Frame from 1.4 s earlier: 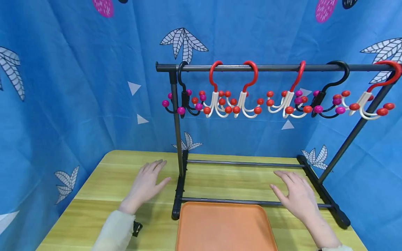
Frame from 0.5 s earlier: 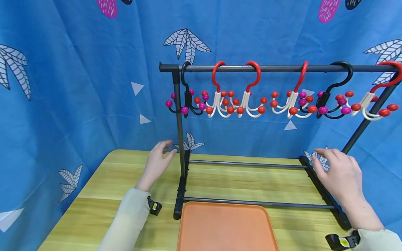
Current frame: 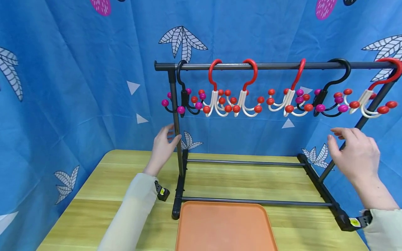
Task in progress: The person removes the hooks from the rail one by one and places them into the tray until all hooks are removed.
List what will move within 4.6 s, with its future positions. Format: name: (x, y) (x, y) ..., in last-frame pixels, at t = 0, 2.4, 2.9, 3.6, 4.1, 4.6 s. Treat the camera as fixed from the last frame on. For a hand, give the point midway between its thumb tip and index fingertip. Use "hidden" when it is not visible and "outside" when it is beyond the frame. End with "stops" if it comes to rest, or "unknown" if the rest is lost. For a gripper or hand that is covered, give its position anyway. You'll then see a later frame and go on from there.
red and white multi-prong hook: (366, 98) hidden hidden (356, 138) (329, 158) (301, 177)

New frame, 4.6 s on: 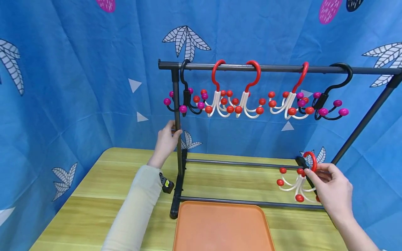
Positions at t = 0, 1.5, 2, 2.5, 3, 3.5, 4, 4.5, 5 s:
red and white multi-prong hook: (300, 179) (256, 217) stops
black hook with pink beads: (322, 100) (322, 100) (322, 100) (322, 100) (322, 100) (322, 100) (325, 99) (334, 98) (343, 87)
right hand: (309, 167) (261, 211) (262, 207) (290, 164) (327, 118) (348, 81) (340, 75) (349, 68) (358, 57)

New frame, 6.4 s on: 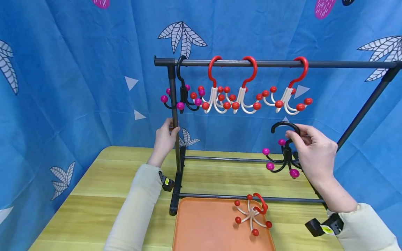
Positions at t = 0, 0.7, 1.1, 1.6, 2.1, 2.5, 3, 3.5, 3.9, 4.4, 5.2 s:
black hook with pink beads: (287, 153) (242, 188) (233, 199) (231, 205) (231, 209) (230, 211) (231, 214) stops
right hand: (290, 129) (243, 166) (235, 180) (234, 190) (235, 203) (237, 205) (253, 171) (286, 119) (302, 84) (298, 74) (301, 65)

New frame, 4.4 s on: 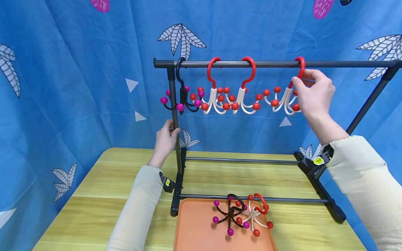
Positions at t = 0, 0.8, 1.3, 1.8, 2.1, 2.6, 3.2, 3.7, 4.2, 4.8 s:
red and white multi-prong hook: (287, 95) (292, 89) (292, 96) (284, 122) (276, 133) (254, 152) (225, 176) (211, 191) (208, 200) (208, 209)
right hand: (296, 73) (299, 65) (302, 70) (292, 100) (282, 114) (258, 136) (229, 162) (213, 179) (208, 188) (206, 202)

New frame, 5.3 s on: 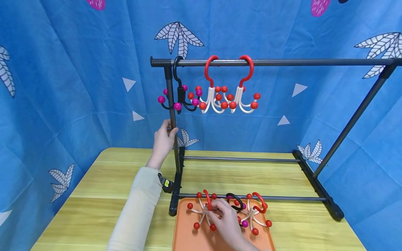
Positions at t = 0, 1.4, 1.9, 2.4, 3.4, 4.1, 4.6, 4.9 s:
red and white multi-prong hook: (239, 93) (239, 93) (239, 93) (241, 94) (258, 88) (272, 119) (271, 150) (271, 168)
right hand: (207, 209) (255, 89) (248, 75) (245, 74) (268, 66) (287, 102) (284, 138) (283, 156)

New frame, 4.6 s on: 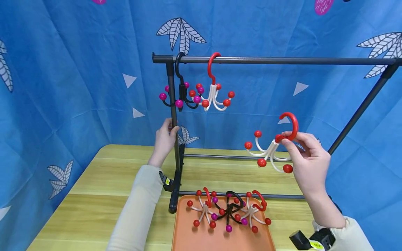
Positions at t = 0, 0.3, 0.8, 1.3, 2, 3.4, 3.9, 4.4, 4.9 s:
red and white multi-prong hook: (272, 148) (272, 166) (269, 190) (260, 207) (257, 231) (255, 235) stops
right hand: (286, 136) (284, 155) (280, 179) (269, 196) (265, 218) (261, 232) (267, 202) (248, 166) (233, 135)

